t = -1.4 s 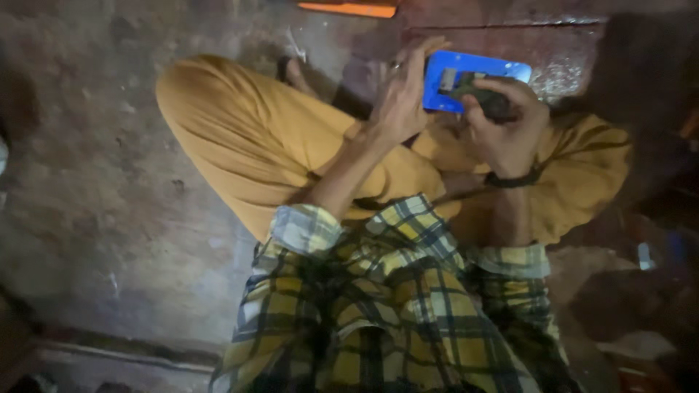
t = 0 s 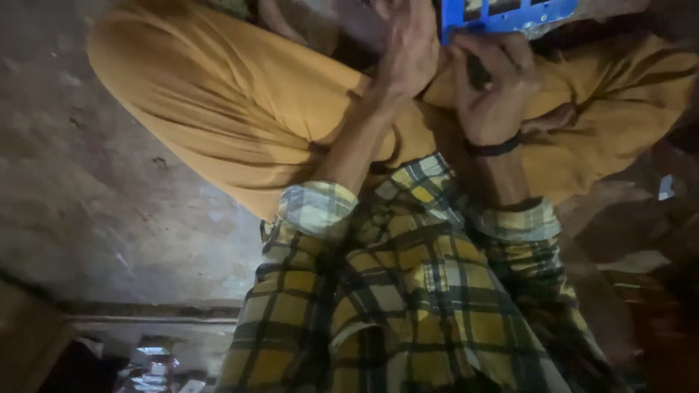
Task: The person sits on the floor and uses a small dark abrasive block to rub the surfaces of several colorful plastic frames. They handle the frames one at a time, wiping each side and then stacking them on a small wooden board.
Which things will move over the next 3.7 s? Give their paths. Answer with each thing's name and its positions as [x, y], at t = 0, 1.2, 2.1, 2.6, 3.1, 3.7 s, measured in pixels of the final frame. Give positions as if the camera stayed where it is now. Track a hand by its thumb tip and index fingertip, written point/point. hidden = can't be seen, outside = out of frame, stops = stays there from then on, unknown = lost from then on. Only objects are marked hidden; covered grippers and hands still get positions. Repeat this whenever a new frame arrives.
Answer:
small dark abrasive block: [478, 72] hidden hidden [574, 45] [552, 45] [510, 62]

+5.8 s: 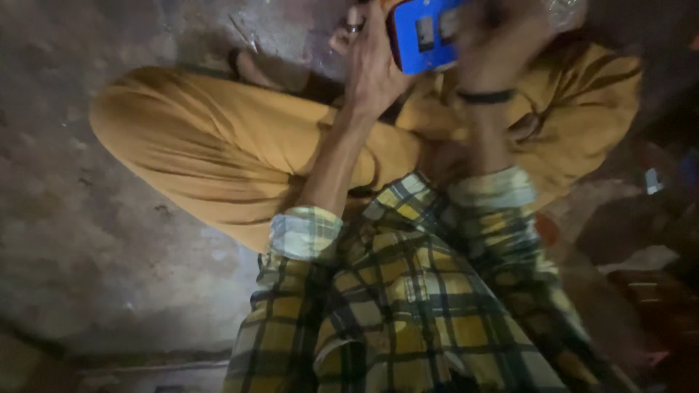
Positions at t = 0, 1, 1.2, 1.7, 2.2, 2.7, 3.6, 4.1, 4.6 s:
small dark abrasive block: hidden [613, 88] [608, 80] [594, 66] [595, 67] [599, 58] [600, 46] [585, 74] [573, 71]
blue-faced switch box frame: [446, 27] [487, 36] [499, 39] outside outside outside outside outside outside
right hand: outside [637, 98]/[633, 76] [632, 93]/[636, 73] [638, 61]/[628, 42] [643, 59]/[620, 53] [646, 53]/[633, 40] [653, 30]/[637, 18] [619, 78]/[610, 57] [595, 77]/[593, 63]

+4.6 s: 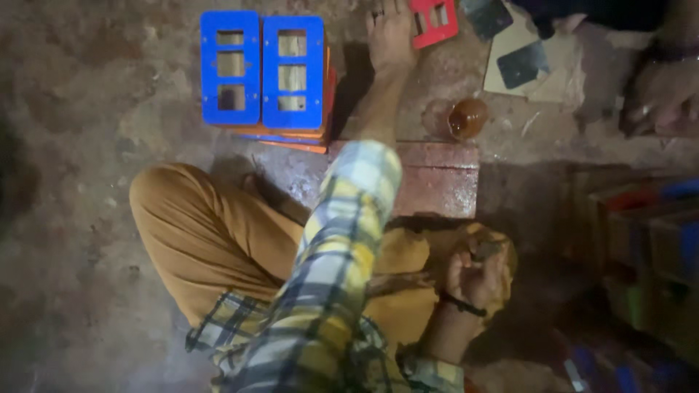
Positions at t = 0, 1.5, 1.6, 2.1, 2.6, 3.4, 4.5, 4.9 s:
small dark abrasive block: [484, 250] hidden [425, 226] [463, 245] hidden hidden [436, 230] hidden
red-faced switch box frame: [430, 17] [409, 201] [404, 203] [392, 198] [381, 197] [393, 194] [388, 199] [386, 194]
left hand: [413, 30]/outside [380, 212]/[361, 176] [385, 214]/[364, 179] [380, 209]/[358, 171] [371, 208]/[360, 173] [351, 193]/[347, 157] [373, 214]/[344, 172] [376, 212]/[350, 168]
right hand: [499, 258]/[497, 248] [388, 231]/[382, 213] [411, 210]/[409, 204] [457, 224]/[458, 218] [403, 185]/[409, 188] [370, 202]/[361, 189] [429, 213]/[429, 203] [408, 183]/[405, 177]

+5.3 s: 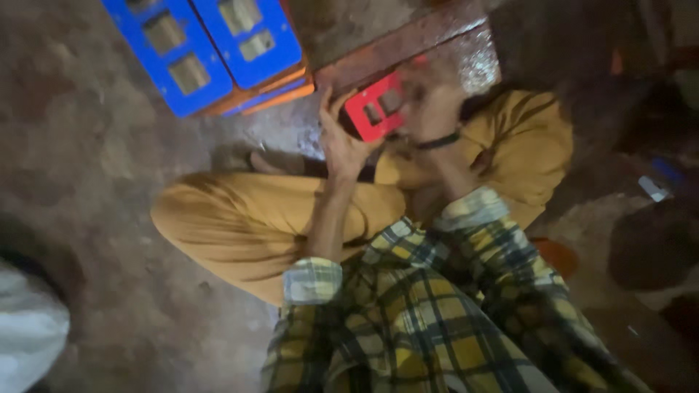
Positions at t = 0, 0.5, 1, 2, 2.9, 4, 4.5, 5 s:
small dark abrasive block: hidden hidden hidden [456, 101] [451, 99] [466, 115] [451, 114] [463, 111]
red-faced switch box frame: [391, 100] [394, 99] [383, 126] outside outside outside hidden hidden
orange-faced switch box frame: hidden hidden hidden outside outside [391, 53] [409, 91] [419, 93]
left hand: [379, 123]/[330, 90] [394, 126]/[333, 87] [385, 143]/[326, 116] [152, 109]/[37, 89] [152, 25]/outside [400, 96]/[338, 45] [395, 124]/[362, 77] [398, 123]/[366, 81]
right hand: [403, 95]/[397, 76] [451, 90]/[437, 81] [483, 96]/[488, 87] [455, 95]/[457, 85] [458, 92]/[459, 82] [478, 111]/[472, 103] [434, 112]/[433, 97] [425, 129]/[414, 113]

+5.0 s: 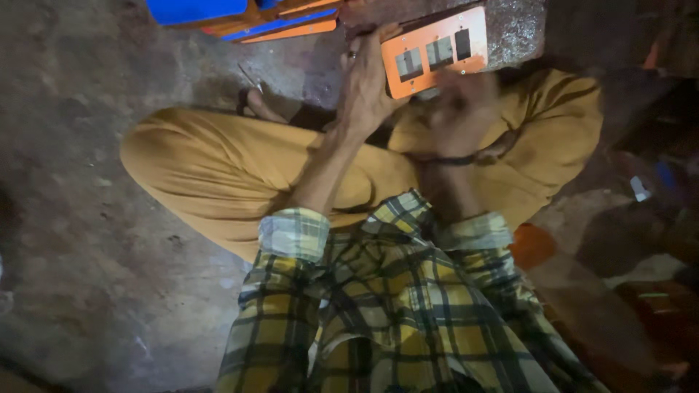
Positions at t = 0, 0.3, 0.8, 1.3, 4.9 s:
orange-faced switch box frame: [436, 53] [443, 51] [454, 45] [451, 48] [432, 69]
left hand: [414, 84]/[389, 28] [418, 85]/[394, 28] [387, 74]/[390, 32] [398, 79]/[377, 31] [408, 84]/[381, 52]
right hand: [447, 96]/[439, 76] [467, 73]/[469, 60] [419, 68]/[409, 58] [405, 66]/[395, 55] [493, 75]/[502, 65]

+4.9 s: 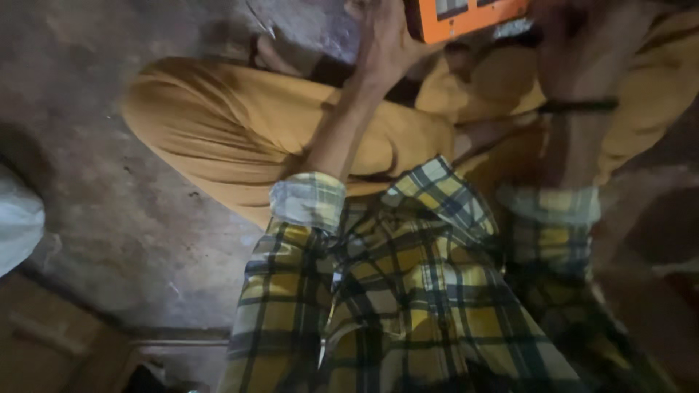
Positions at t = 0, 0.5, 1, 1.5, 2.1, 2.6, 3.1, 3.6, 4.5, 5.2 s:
orange-faced switch box frame: [481, 9] [472, 25] outside outside stops
left hand: [450, 28]/outside [414, 76]/outside outside outside [398, 45]/[408, 31] [402, 55]/[407, 34] [405, 56]/[410, 35] [408, 54]/[415, 40] unknown
right hand: [561, 16]/[575, 1] outside outside outside outside outside outside outside outside outside

